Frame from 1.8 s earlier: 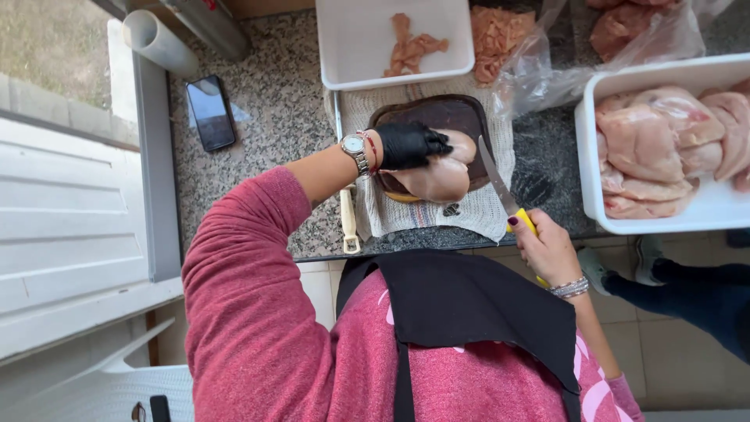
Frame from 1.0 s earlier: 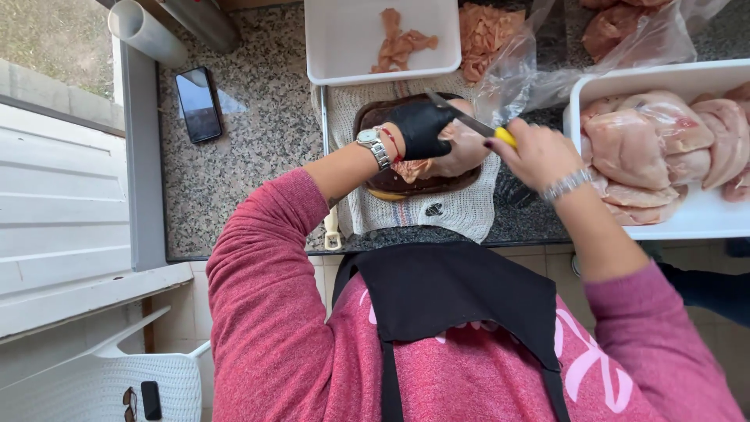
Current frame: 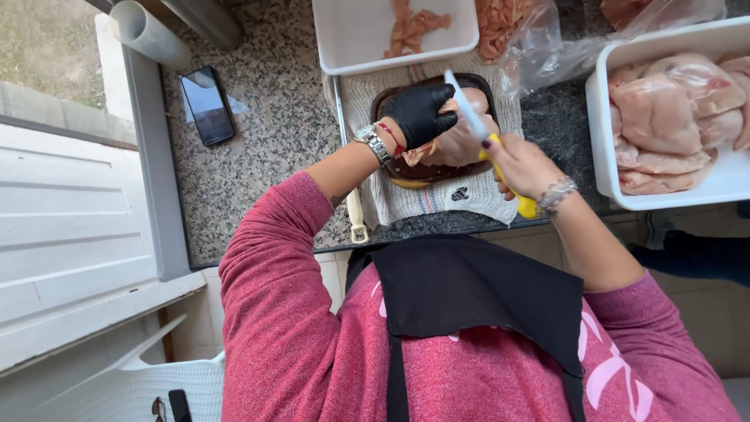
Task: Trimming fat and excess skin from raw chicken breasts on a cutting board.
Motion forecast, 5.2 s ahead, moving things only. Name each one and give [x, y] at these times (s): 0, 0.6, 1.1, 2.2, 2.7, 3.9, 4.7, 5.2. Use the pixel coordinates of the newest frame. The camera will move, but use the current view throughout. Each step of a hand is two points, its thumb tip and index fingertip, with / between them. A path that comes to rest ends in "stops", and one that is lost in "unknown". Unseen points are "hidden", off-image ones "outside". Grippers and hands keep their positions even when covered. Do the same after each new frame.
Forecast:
yellow-handled knife: [486, 141] [482, 175] [506, 197] [523, 160] [489, 167] [502, 171] [540, 189] [555, 171]
whole bone-in chicken breast: [457, 131] [458, 128] [441, 140] [461, 91] [459, 95] [457, 99] stops
flap of chicken skin: [420, 152] [415, 146] [385, 157] [452, 152] [438, 167] [399, 181] outside outside
left hand: [452, 120]/[445, 108] [434, 119]/[431, 99] [386, 120]/[376, 119] [460, 152]/[441, 122] [444, 151]/[436, 151] [394, 166]/[393, 161] outside [477, 111]/[480, 51]
right hand: [490, 144]/[492, 159] [490, 179]/[493, 197] [511, 196]/[516, 221] [520, 178]/[524, 180] [497, 178]/[517, 175] [509, 178]/[527, 190] [559, 205]/[562, 223] [560, 206]/[581, 201]

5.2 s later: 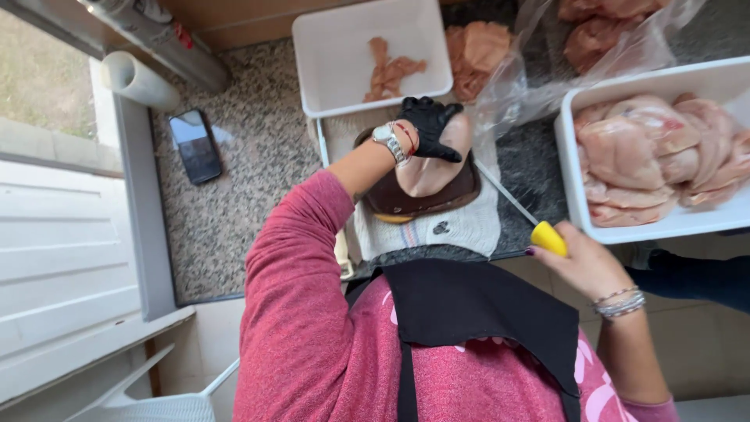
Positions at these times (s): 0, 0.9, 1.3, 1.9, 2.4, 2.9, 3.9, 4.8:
yellow-handled knife: [531, 219] [431, 188] [411, 187] [408, 180] [415, 183] [445, 215] [454, 189] [413, 164]
whole bone-in chicken breast: [435, 157] [403, 164] [393, 165] [394, 163] [392, 163] [394, 162] [361, 154] [379, 141]
left hand: [456, 161]/[456, 105] [395, 178]/[387, 127] [396, 176]/[393, 141] [397, 174]/[392, 139] [401, 170]/[393, 136] [398, 170]/[387, 131] [405, 177]/[389, 153] [414, 160]/[367, 122]
right hand: [537, 254]/[558, 248] [454, 218]/[443, 188] [431, 217]/[422, 186] [429, 205]/[419, 178] [437, 205]/[427, 186] [466, 242]/[455, 213] [473, 219]/[479, 204] [426, 177]/[418, 157]

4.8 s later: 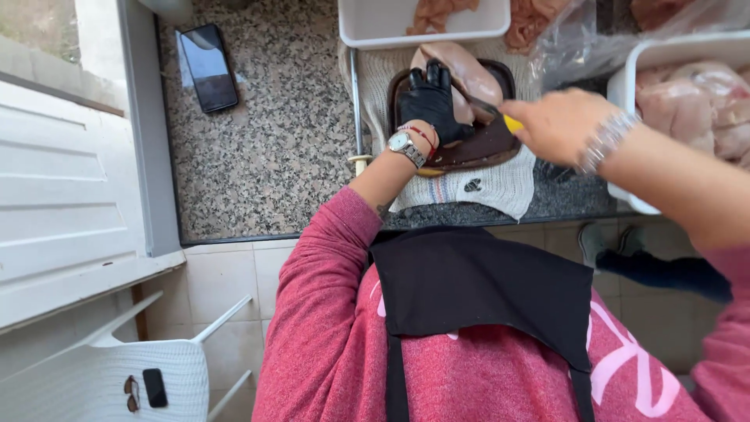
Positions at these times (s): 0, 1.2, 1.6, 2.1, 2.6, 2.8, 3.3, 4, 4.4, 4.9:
yellow-handled knife: [502, 115] [501, 148] [491, 173] [546, 169] [511, 131] [509, 135] [519, 159] [511, 139] [516, 140] [516, 170]
whole bone-in chicken breast: [457, 84] [456, 80] [458, 81] [462, 86] [458, 95] [459, 95] [454, 102] [457, 103] [465, 96] [454, 94]
left hand: [482, 113]/[435, 62] [460, 127]/[437, 67] [454, 123]/[439, 67] [465, 133]/[473, 97] [454, 150]/[462, 118] [451, 149]/[460, 121] [443, 165]/[454, 134] [448, 160]/[445, 137] [460, 150]/[447, 137] [450, 142]/[450, 120]
right hand: [518, 131]/[506, 108] [509, 168]/[504, 138] [501, 199]/[495, 164] [559, 199]/[556, 171] [517, 147]/[514, 133] [515, 152]/[512, 136] [526, 179]/[520, 162] [520, 148]/[508, 133] [525, 153]/[516, 137] [521, 180]/[509, 162]

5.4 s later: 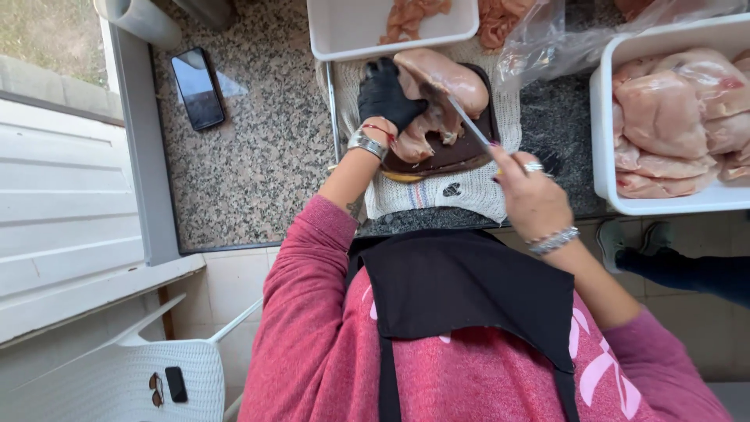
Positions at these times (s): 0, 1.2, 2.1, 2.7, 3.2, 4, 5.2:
yellow-handled knife: [489, 147] [457, 140] [449, 127] [457, 162] [450, 129] [458, 146] [433, 120]
whole bone-in chicken breast: [436, 100] [434, 101] [430, 109] [429, 111] [426, 112] [425, 112] [419, 105]
left hand: [423, 103]/[390, 68] [407, 105]/[400, 70] [403, 106]/[403, 81] [397, 108]/[401, 86] [399, 103]/[398, 86] [399, 100]/[391, 91] [399, 100]/[383, 87]
right hand: [499, 170]/[496, 142] [466, 162]/[459, 141] [459, 147]/[454, 127] [465, 172]/[456, 154] [462, 149]/[454, 130] [473, 161]/[460, 140] [439, 127]/[428, 110]

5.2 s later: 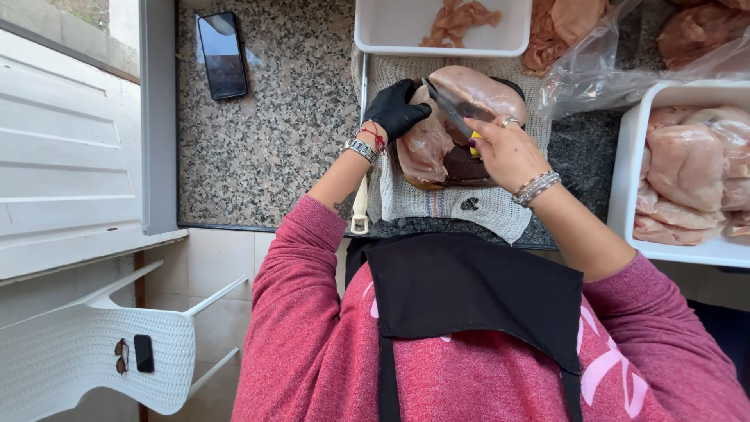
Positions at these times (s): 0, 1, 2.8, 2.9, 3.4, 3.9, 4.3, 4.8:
yellow-handled knife: [470, 132] [465, 136] [518, 153] [524, 163] [544, 190] [496, 192] [487, 192] [480, 178]
whole bone-in chicken breast: [458, 115] [458, 117] [504, 93] stops
boneless chicken fillet: hidden hidden [463, 141] [485, 147] [470, 137] [474, 146] stops
left hand: [436, 106]/[420, 90] [433, 103]/[419, 90] [454, 155]/[466, 122] [471, 138]/[479, 138] [439, 185]/[447, 158] [448, 201]/[450, 168] [449, 207]/[453, 174] [448, 207]/[452, 174]
right hand: [476, 141]/[467, 122] [470, 144]/[462, 125] [528, 176]/[518, 157] [536, 187]/[527, 166] [553, 213]/[553, 188] [501, 211]/[496, 193] [490, 210]/[487, 192] [484, 195]/[478, 175]

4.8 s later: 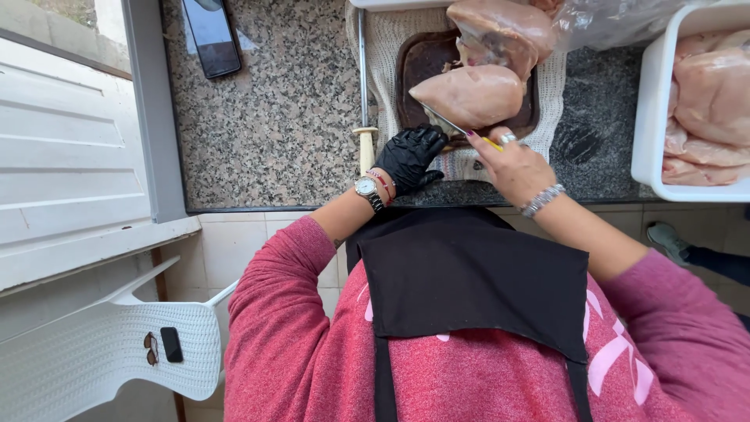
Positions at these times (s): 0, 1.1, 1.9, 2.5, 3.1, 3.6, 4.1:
yellow-handled knife: [475, 137] [550, 162] [571, 149] [577, 143] [617, 154] [620, 156] [612, 160]
left hand: [445, 171]/[447, 136] [447, 158]/[451, 145] [446, 162]/[457, 145] [465, 148]/[459, 142] outside outside [490, 121]/[489, 85]
right hand: [481, 155]/[472, 134] [567, 183]/[553, 159] [597, 156]/[559, 147] [592, 171]/[585, 142] [610, 180]/[630, 146] [610, 182]/[632, 147] [605, 184]/[622, 149]

